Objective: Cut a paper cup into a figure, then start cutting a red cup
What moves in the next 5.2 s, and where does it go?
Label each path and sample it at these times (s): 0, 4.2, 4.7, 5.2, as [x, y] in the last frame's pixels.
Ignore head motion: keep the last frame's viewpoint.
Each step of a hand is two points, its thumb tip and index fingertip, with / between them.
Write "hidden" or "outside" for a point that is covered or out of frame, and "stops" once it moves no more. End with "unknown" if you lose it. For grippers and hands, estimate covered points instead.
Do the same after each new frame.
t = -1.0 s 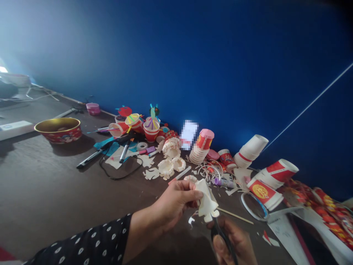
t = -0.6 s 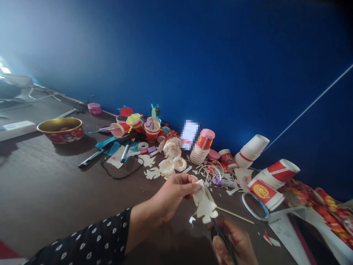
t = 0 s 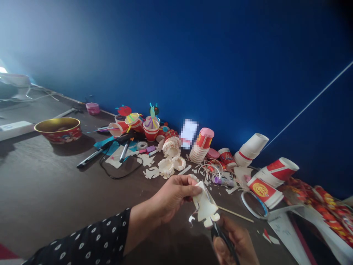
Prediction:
white paper cutout figure: [206, 205] [208, 197] stops
left hand: [204, 189]/[197, 190] [206, 197]/[200, 200] [207, 197]/[199, 199] [203, 196]/[197, 197]

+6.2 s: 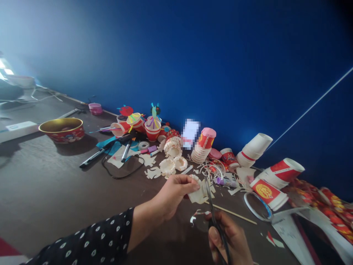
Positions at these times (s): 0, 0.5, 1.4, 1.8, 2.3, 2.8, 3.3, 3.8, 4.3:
white paper cutout figure: [201, 192] [199, 193] [198, 193] [198, 193] [198, 195] [203, 204] [209, 204] stops
black-handled scissors: [213, 216] [212, 216] [213, 216] [214, 215] [212, 218] [213, 219] [216, 218] [218, 220] [220, 222]
left hand: [202, 185]/[197, 189] [203, 186]/[196, 190] [200, 184]/[195, 190] [199, 185]/[195, 189] [202, 186]/[197, 190] [207, 195]/[201, 199] [209, 199]/[202, 202] stops
right hand: [208, 224]/[203, 220] [207, 224]/[202, 220] [208, 226]/[206, 221] [210, 225]/[208, 219] [208, 228]/[204, 223] [207, 228]/[204, 223] [214, 226]/[208, 220] [217, 228]/[208, 221] [218, 229]/[209, 225]

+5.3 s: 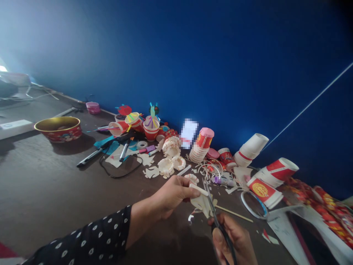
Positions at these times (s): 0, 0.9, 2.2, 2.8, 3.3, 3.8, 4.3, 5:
white paper cutout figure: [203, 200] [198, 194] [196, 188] [197, 191] [198, 192] stops
left hand: [201, 195]/[202, 195] [199, 186]/[199, 186] [204, 188]/[199, 184] [206, 193]/[200, 188] [207, 193]/[200, 188] [208, 195]/[199, 190] [208, 196]/[199, 190] [205, 187]/[200, 188]
right hand: [210, 228]/[208, 228] [216, 227]/[212, 226] [208, 227]/[200, 218] [205, 227]/[200, 219] [204, 228]/[200, 222] [209, 230]/[202, 224] [208, 229]/[203, 227] [205, 228]/[202, 228]

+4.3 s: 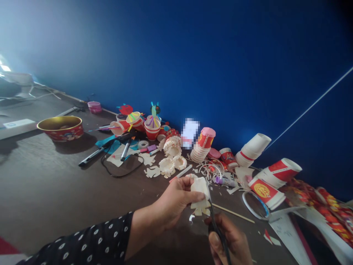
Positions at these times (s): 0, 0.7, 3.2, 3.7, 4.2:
white paper cutout figure: [200, 194] [198, 194] [195, 200] [194, 200] [196, 202]
left hand: [210, 196]/[201, 190] [207, 187]/[201, 188] [204, 199]/[204, 200] [204, 197]/[201, 196] [206, 195]/[200, 196]

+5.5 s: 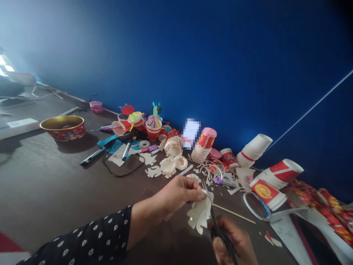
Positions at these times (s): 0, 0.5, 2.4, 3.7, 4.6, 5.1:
white paper cutout figure: [201, 211] [204, 214] [206, 214] [205, 201] [207, 199] [206, 198]
black-handled scissors: [215, 222] [215, 224] hidden [225, 208] [226, 206] [223, 206]
left hand: [209, 196]/[201, 197] [212, 198]/[203, 199] [209, 195]/[202, 197] [208, 196]/[204, 202] [212, 212]/[211, 202] [212, 206]/[208, 206]

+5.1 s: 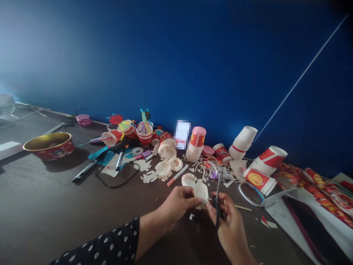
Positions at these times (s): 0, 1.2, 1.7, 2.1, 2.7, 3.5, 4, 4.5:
white paper cutout figure: [201, 194] [194, 185] [195, 185] [194, 186] [194, 189] [201, 201] [208, 198] [207, 196]
black-handled scissors: [217, 199] [206, 210] [206, 211] [207, 211] [208, 211] [210, 213] [211, 213] [210, 216]
left hand: [207, 200]/[203, 201] [199, 187]/[191, 191] [200, 187]/[192, 191] [201, 187]/[195, 191] [199, 185]/[198, 186] [201, 189]/[197, 192] [202, 195]/[197, 196] [204, 199]/[199, 204]
right hand: [207, 203]/[211, 196] [200, 216]/[199, 214] [201, 217]/[199, 214] [201, 217]/[199, 214] [203, 217]/[200, 216] [205, 219]/[201, 218] [209, 221]/[202, 217] [209, 222]/[202, 218]

